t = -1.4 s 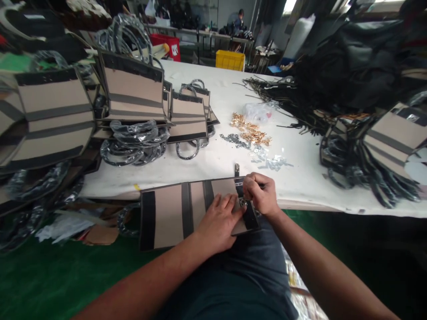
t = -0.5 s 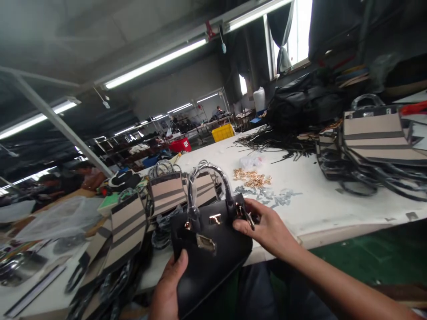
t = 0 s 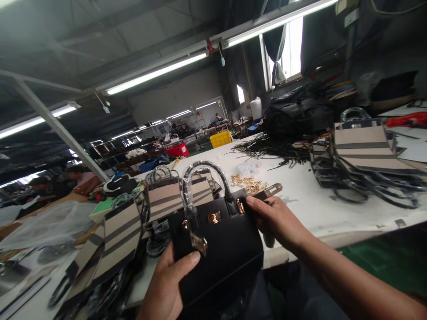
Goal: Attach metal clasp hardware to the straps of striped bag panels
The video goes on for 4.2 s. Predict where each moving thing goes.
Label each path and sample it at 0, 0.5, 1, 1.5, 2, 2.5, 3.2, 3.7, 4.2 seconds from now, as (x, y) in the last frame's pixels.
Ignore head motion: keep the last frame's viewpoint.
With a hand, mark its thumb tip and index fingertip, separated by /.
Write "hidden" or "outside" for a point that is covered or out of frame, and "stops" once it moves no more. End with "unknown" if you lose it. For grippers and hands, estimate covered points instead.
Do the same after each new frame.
black bag panel with beige striped lining: (220, 262) (204, 284) (241, 284) (243, 288) (240, 279) (242, 275) stops
metal hand tool with taped grip: (268, 233) (258, 266) (297, 311) outside (260, 232) hidden hidden hidden hidden
left hand: (198, 250)/(195, 233) (192, 235)/(191, 243) (247, 232)/(244, 229) (247, 234)/(243, 225) (249, 232)/(245, 228) stops
right hand: (247, 198)/(261, 223) (237, 225)/(245, 246) (277, 258)/(278, 280) outside (261, 232)/(253, 228) (261, 232)/(252, 230) stops

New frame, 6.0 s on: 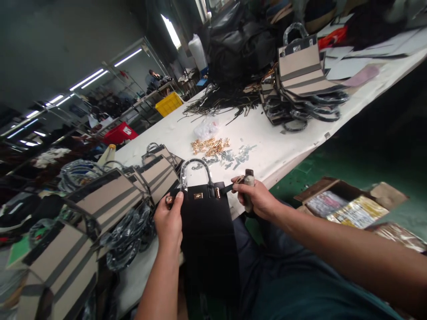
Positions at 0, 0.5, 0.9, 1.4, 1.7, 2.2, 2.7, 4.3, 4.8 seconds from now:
black bag panel with beige striped lining: (208, 253) (194, 258) (159, 263) (245, 260) (280, 259) (261, 236) (258, 208) (261, 200) (256, 201)
metal hand tool with taped grip: (248, 189) (249, 162) (202, 240) (229, 196) (238, 182) (233, 196) (226, 187) (229, 195) (224, 207)
left hand: (181, 194)/(177, 194) (132, 212)/(133, 199) outside/(72, 223) outside unknown
right hand: (234, 186)/(233, 182) (226, 156)/(223, 151) (154, 267)/(156, 206) unknown

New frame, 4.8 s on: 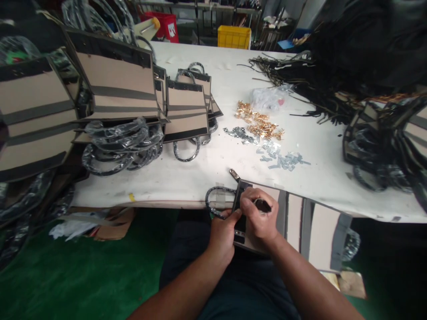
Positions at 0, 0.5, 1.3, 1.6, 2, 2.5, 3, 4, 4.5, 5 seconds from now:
black bag panel with beige striped lining: (294, 227) (292, 229) (293, 231) (294, 231) (297, 231) (290, 227) (293, 229) (287, 231) stops
metal hand tool with taped grip: (259, 205) (236, 206) (278, 199) (254, 196) (253, 206) (251, 211) (249, 206) (281, 161) (281, 160) (281, 163)
left hand: (244, 210)/(240, 214) (244, 216)/(241, 217) (245, 217)/(243, 213) (244, 220)/(241, 214) (235, 219)/(243, 198) (239, 209)/(246, 189) (235, 205)/(246, 186) (237, 208)/(244, 187) (238, 198)/(244, 187) (237, 200)/(243, 188)
right hand: (243, 201)/(250, 211) (220, 204)/(232, 212) (256, 194)/(261, 206) (251, 195)/(248, 190) (256, 208)/(251, 188) (256, 212)/(250, 190) (252, 209)/(249, 188) (274, 167)/(276, 166) (276, 169)/(278, 168) (278, 171)/(274, 168)

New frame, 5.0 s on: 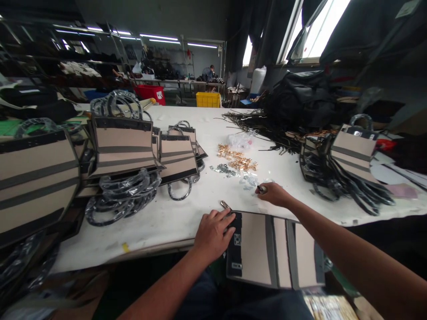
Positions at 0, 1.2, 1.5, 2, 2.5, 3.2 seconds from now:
metal hand tool with taped grip: (262, 189) (239, 208) (242, 210) (243, 209) (244, 207) (265, 199)
left hand: (232, 228)/(236, 216) (234, 229)/(234, 213) (233, 228)/(233, 212) (239, 219)/(233, 222) (240, 215)/(235, 218) (238, 215)/(234, 218)
right hand: (261, 196)/(258, 194) (240, 219)/(242, 220) (239, 219)/(241, 216) (243, 220)/(245, 217) (243, 216)/(246, 214) (266, 185)/(268, 197)

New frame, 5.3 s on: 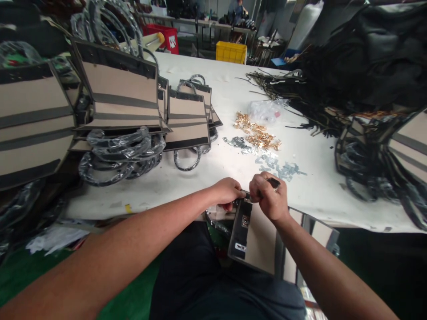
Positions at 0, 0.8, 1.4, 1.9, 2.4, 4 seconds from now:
black bag panel with beige striped lining: (284, 242) (280, 241) (292, 226) (421, 242) outside outside
black bag panel with beige striped lining: (187, 121) (187, 121) (187, 121) (187, 121) (187, 121) (201, 221)
metal hand tool with taped grip: (266, 187) (274, 190) (342, 236) outside (381, 158) (264, 213)
left hand: (247, 194)/(241, 198) (255, 189)/(241, 198) (284, 208)/(274, 209) unknown
right hand: (262, 177)/(265, 193) (258, 186)/(263, 198) (334, 246)/(327, 239) outside (367, 154)/(359, 155) (246, 222)/(239, 201)

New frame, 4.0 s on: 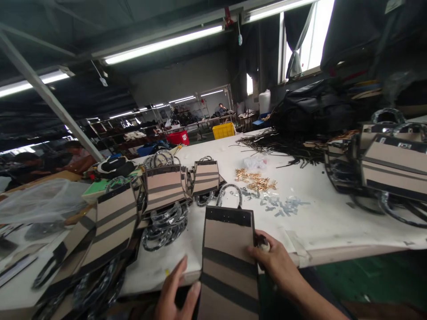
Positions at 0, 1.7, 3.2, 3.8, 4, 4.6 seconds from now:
black bag panel with beige striped lining: (229, 271) (245, 309) (234, 289) (232, 286) (230, 289) (233, 298)
metal hand tool with taped grip: (262, 240) (327, 299) hidden hidden (279, 221) (288, 209)
left hand: (193, 281)/(189, 257) (256, 245)/(252, 225) (260, 266)/(254, 243) (257, 264)/(254, 241) (257, 264)/(253, 240) (261, 269)/(253, 243)
right hand: (247, 246)/(245, 237) (305, 292)/(308, 293) (270, 250)/(258, 237) (270, 252)/(254, 237) (273, 223)/(267, 216) (285, 215)/(285, 214)

